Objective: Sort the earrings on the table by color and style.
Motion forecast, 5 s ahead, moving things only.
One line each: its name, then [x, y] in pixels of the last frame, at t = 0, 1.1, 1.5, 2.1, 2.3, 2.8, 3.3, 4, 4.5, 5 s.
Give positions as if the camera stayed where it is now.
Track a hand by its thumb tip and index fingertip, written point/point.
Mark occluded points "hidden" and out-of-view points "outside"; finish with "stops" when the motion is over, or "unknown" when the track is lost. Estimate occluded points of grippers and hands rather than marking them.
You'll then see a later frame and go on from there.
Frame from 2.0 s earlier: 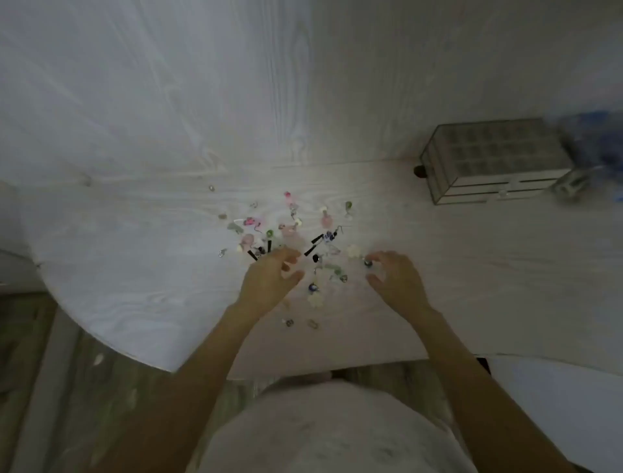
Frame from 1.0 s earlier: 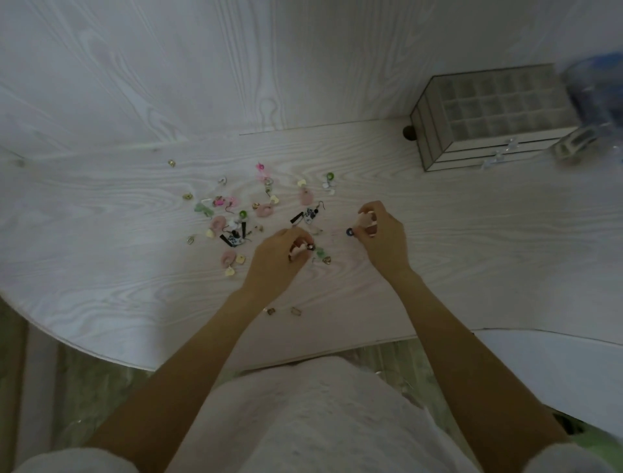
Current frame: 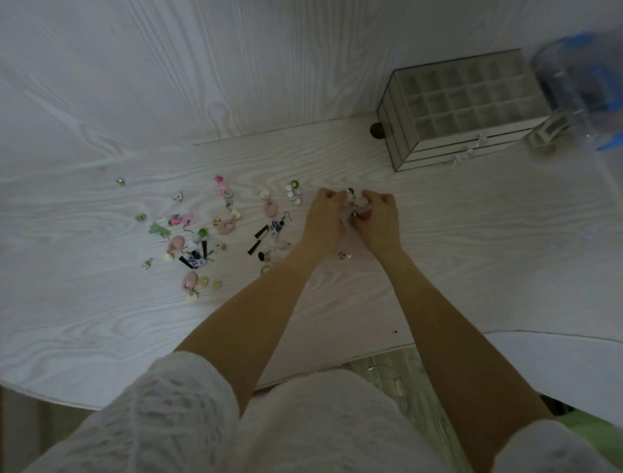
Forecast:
green and white bead earring: [294, 190] hidden hidden [270, 256] [270, 254] [280, 249] [399, 228] [388, 238] [375, 241] [374, 238]
green and white bead earring: [201, 235] [201, 235] [201, 235] [201, 235] [199, 232] [183, 223] [355, 220] [383, 237] [380, 241] [377, 245]
left hand: [335, 212]/[340, 190] [278, 269]/[283, 250] [248, 264]/[247, 252] [192, 247]/[187, 234] [197, 235]/[195, 227] [188, 224]/[184, 220] [359, 221]/[355, 215] [381, 240]/[380, 223] [321, 256]/[329, 240] [250, 277]/[244, 258]
right hand: [355, 215]/[366, 192] [301, 207]/[294, 198] [299, 258]/[299, 253] [264, 259]/[263, 250] [263, 257]/[267, 252] [273, 248]/[270, 247] [394, 232]/[392, 220] [392, 245]/[390, 224] [387, 255]/[381, 240] [310, 260]/[302, 247]

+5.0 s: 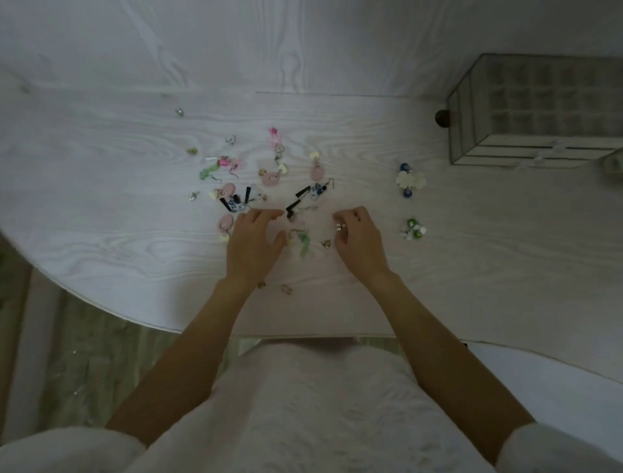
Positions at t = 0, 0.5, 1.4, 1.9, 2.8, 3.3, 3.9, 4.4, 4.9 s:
dusty pink and cream earring: [316, 169] [338, 161] [376, 146] [362, 140] stops
dusty pink and cream earring: [272, 177] [269, 174] [342, 148] [350, 142] stops
dusty pink oval earring: [225, 191] [225, 191] [225, 191] [225, 191] [226, 190] [231, 196] [327, 162] [319, 143] [314, 135]
dusty pink oval earring: [225, 226] [225, 226] [225, 226] [225, 226] [226, 221] [216, 220] [282, 167] [307, 143] [302, 139]
left hand: [282, 232]/[280, 212] [270, 176]/[265, 167] [345, 154]/[340, 136] [341, 145]/[347, 126] [235, 231]/[224, 218] [217, 224]/[220, 214] [278, 173]/[286, 159] [301, 150]/[299, 126] [297, 143]/[302, 125]
right hand: [343, 230]/[337, 215] [312, 163]/[313, 148] [369, 143]/[379, 131] [362, 153]/[362, 126] [229, 183]/[222, 178] [221, 196]/[220, 189] [317, 160]/[313, 152] [321, 145]/[321, 137] [315, 139]/[314, 117]

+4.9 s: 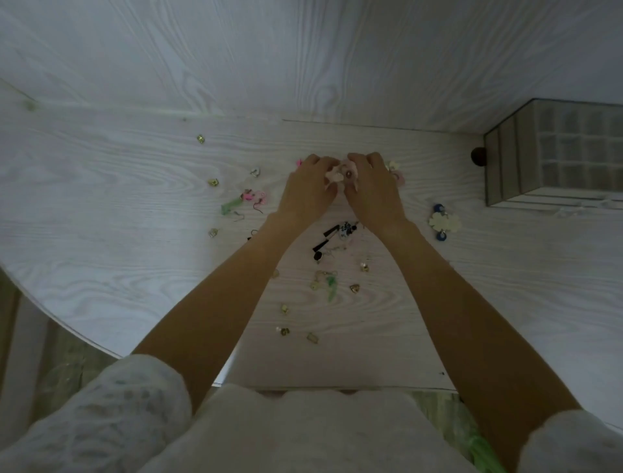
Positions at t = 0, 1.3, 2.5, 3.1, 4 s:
bright pink earring: [251, 196] [261, 204] [279, 175] [299, 182] [303, 168]
bright pink earring: [299, 163] [287, 199] [305, 182] [310, 179] [311, 165]
left hand: [331, 181]/[336, 162] [257, 208]/[259, 195] [275, 169]/[272, 169] [285, 178]/[288, 168] [227, 214]/[227, 203]
right hand: [351, 178]/[351, 154] [284, 205]/[281, 199] [317, 182]/[310, 163] [317, 185]/[316, 162] [298, 213]/[292, 202]

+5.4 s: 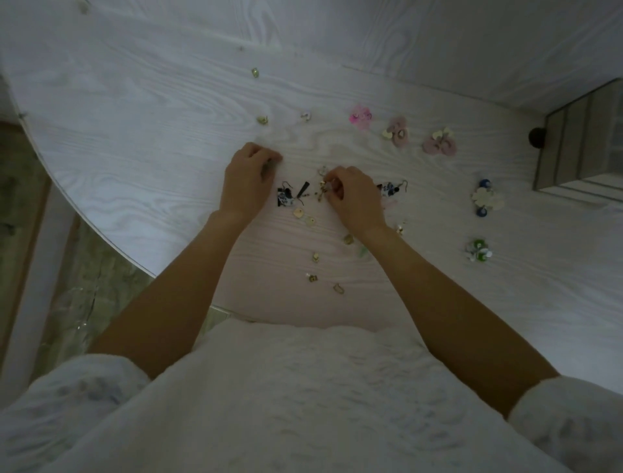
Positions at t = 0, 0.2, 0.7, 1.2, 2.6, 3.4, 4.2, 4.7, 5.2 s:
black tassel earring: [289, 196] [289, 196] [289, 184] [289, 170] [272, 178] [281, 186] [265, 206] stops
thin metal dangle earring: [330, 185] [344, 185] [344, 187] [334, 127] [313, 184] hidden [318, 170] [323, 159] [327, 149]
thin metal dangle earring: hidden hidden [296, 192] [290, 147] [244, 169] [261, 189] [276, 166] [286, 171] [302, 155]
pale green leaf earring: [269, 166] [264, 168] [252, 175] stops
left hand: [270, 166]/[276, 159] [292, 173]/[290, 162] [312, 187]/[312, 181] [291, 116]/[290, 125] [264, 171]/[252, 157] [270, 187]/[269, 185] [279, 167]/[281, 154] [277, 172]/[285, 145] [308, 152]/[318, 123]
right hand: [329, 187]/[327, 181] [340, 185]/[339, 174] [344, 193]/[340, 182] [339, 121]/[337, 125] [310, 185]/[311, 177] [279, 180]/[278, 182] [319, 173]/[313, 167] [305, 187]/[300, 177] [333, 136]/[338, 125]

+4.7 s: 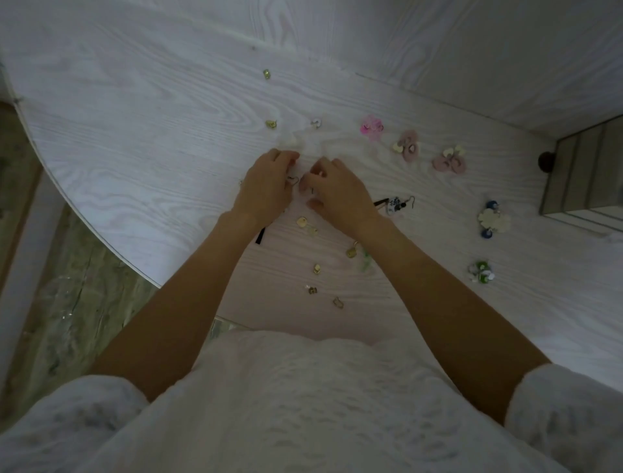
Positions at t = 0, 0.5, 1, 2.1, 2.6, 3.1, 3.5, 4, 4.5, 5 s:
black tassel earring: [261, 235] [261, 235] [261, 235] [261, 235] [261, 235] [261, 235] [261, 235] [298, 241] [299, 237] [288, 181]
black tassel earring: [394, 205] [394, 205] [394, 205] [394, 205] [394, 205] [394, 205] [394, 205] [391, 229] [402, 238] [358, 186]
thin metal dangle earring: [331, 169] [336, 158] [342, 148] [325, 117] stops
thin metal dangle earring: [293, 178] [310, 163] [328, 147] [319, 117] stops
pale green leaf earring: [258, 179] [258, 179] [258, 179] hidden hidden [257, 178] [291, 205] stops
small gold stud: [267, 74] [267, 74] [267, 74] [267, 74] [267, 74] [306, 135] [339, 185] stops
small silver stud: [316, 123] [316, 123] [316, 123] hidden [285, 159] [307, 183] [326, 203] stops
small gold stud: [271, 124] [271, 124] [271, 124] [271, 124] [279, 147] [336, 210] stops
left hand: [284, 179]/[294, 151] [316, 160]/[329, 131] [325, 144]/[326, 135] [278, 152]/[280, 146] [267, 156]/[278, 147] [262, 194]/[259, 167] [279, 231]/[280, 208] [291, 236]/[286, 228] [296, 233]/[292, 229] [288, 174]/[279, 171]
right hand: [311, 197]/[306, 185] [343, 146]/[349, 135] [341, 149]/[343, 132] [327, 134]/[330, 117] [315, 153]/[307, 138] [276, 166]/[266, 140] [350, 224]/[337, 204] [389, 216]/[392, 204] [385, 220]/[392, 211] [352, 164]/[353, 168]

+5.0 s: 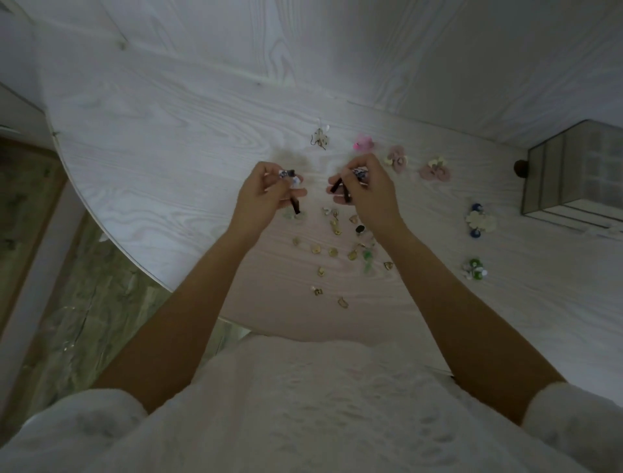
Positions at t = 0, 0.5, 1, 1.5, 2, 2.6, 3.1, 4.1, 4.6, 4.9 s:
black tassel earring: [292, 182] [292, 165] [287, 164] [274, 144] stops
black tassel earring: [351, 179] [307, 162] [298, 161] [283, 145] [283, 137] stops
pale green leaf earring: [293, 212] [293, 212] [293, 212] [293, 212] [293, 212] [310, 229] [312, 231] [300, 166] [311, 169] [312, 169]
pale green leaf earring: [368, 257] [368, 257] hidden hidden hidden [363, 253] [371, 236] [333, 157] [320, 169] [322, 171]
left hand: [291, 181]/[284, 178] [282, 167]/[288, 159] [279, 167]/[278, 140] [272, 147]/[271, 129] [286, 214]/[295, 202] [311, 236]/[309, 227] [309, 235]/[312, 228] [298, 176]/[298, 150] [304, 178]/[312, 158] [287, 183]/[314, 156]
right hand: [346, 169]/[347, 172] [302, 166]/[306, 146] [307, 166]/[304, 156] [290, 152]/[286, 133] [342, 206]/[333, 193] [362, 259]/[376, 253] [372, 246]/[370, 238] [336, 170]/[336, 151] [325, 179]/[323, 165] [334, 177]/[328, 161]

